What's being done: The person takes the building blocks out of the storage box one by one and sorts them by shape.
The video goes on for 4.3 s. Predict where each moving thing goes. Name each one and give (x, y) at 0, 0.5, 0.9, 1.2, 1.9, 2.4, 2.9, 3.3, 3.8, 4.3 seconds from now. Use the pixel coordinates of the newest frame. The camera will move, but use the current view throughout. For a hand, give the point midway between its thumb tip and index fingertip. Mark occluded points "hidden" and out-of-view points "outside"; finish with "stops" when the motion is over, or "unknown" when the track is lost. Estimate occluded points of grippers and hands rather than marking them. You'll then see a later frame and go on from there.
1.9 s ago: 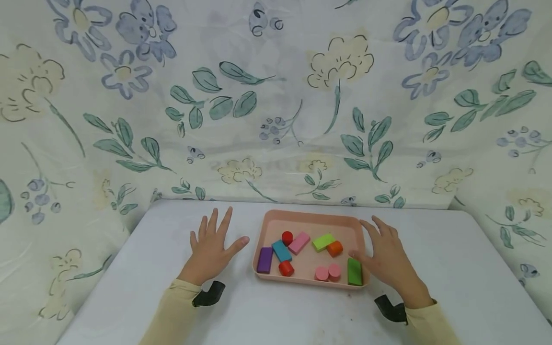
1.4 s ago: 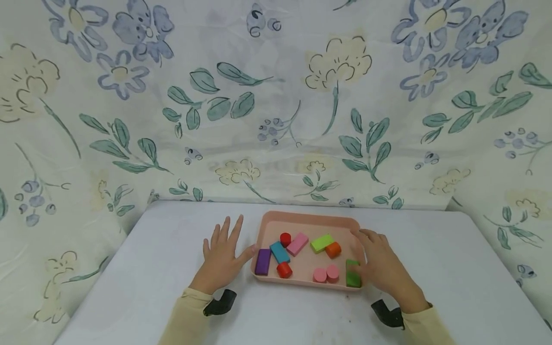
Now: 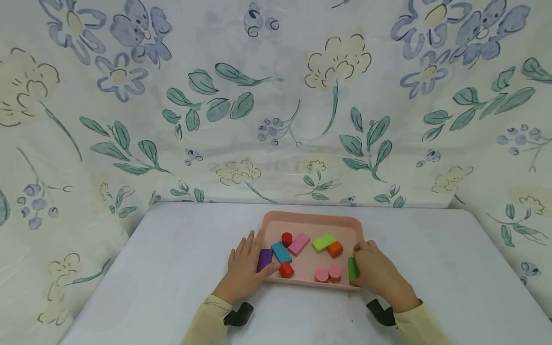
dark green rectangular block: (354, 271) (351, 269) (350, 262) (350, 259) (349, 246) (353, 238) (358, 232) (365, 229) (371, 228) (373, 230)
right hand: (337, 272) (334, 268) (332, 263) (332, 259) (332, 246) (336, 236) (342, 230) (347, 229) (353, 227) (355, 230)

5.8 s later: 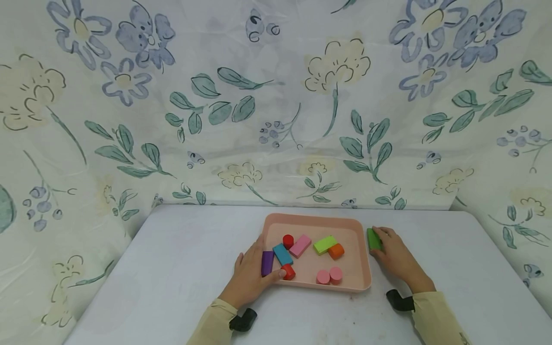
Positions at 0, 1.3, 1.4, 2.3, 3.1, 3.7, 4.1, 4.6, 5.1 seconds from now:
right hand: (356, 238) (357, 239) (357, 238) (350, 231) (336, 234) (315, 238) (308, 239) stops

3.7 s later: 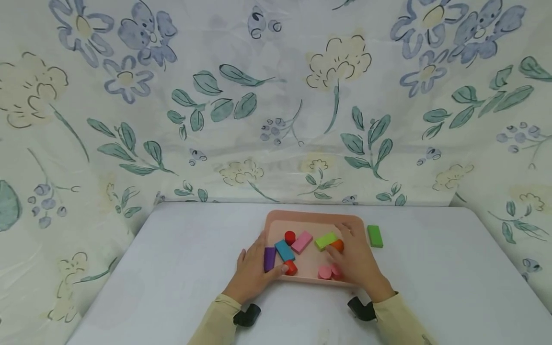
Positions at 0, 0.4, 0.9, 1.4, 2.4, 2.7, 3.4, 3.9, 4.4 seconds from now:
lime green rectangular block: (326, 241) (326, 241) (326, 241) (324, 239) (329, 235) (332, 235) (337, 236) stops

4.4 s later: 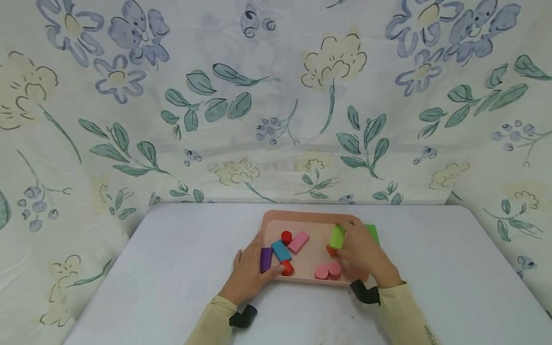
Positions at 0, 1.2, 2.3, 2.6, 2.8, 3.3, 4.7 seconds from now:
lime green rectangular block: (337, 237) (359, 238) (376, 233) (379, 232) (381, 233) (384, 234) (385, 235)
right hand: (321, 235) (339, 236) (360, 232) (363, 232) (364, 233) (367, 233) (371, 234)

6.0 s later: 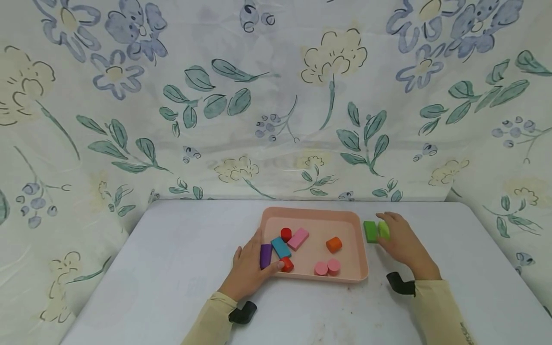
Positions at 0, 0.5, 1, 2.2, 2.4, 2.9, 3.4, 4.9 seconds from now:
right hand: (361, 225) (348, 224) (336, 225) (294, 233) (290, 234) (284, 236) (284, 238) (288, 240)

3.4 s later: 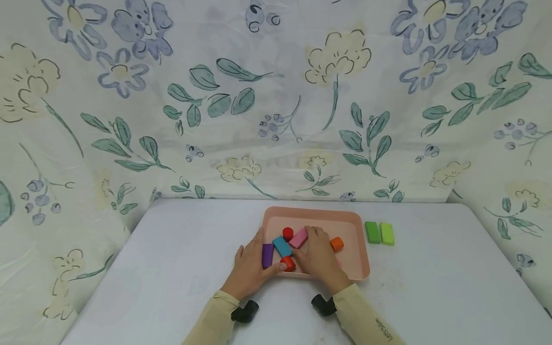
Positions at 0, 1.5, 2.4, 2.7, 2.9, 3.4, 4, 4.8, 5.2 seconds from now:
pink rectangular block: (299, 238) (300, 239) (305, 237) (308, 236) (310, 235) (316, 232) (325, 230) (348, 233) (358, 234)
right hand: (286, 237) (290, 240) (291, 237) (293, 236) (296, 234) (302, 231) (309, 229) (331, 230) (342, 232)

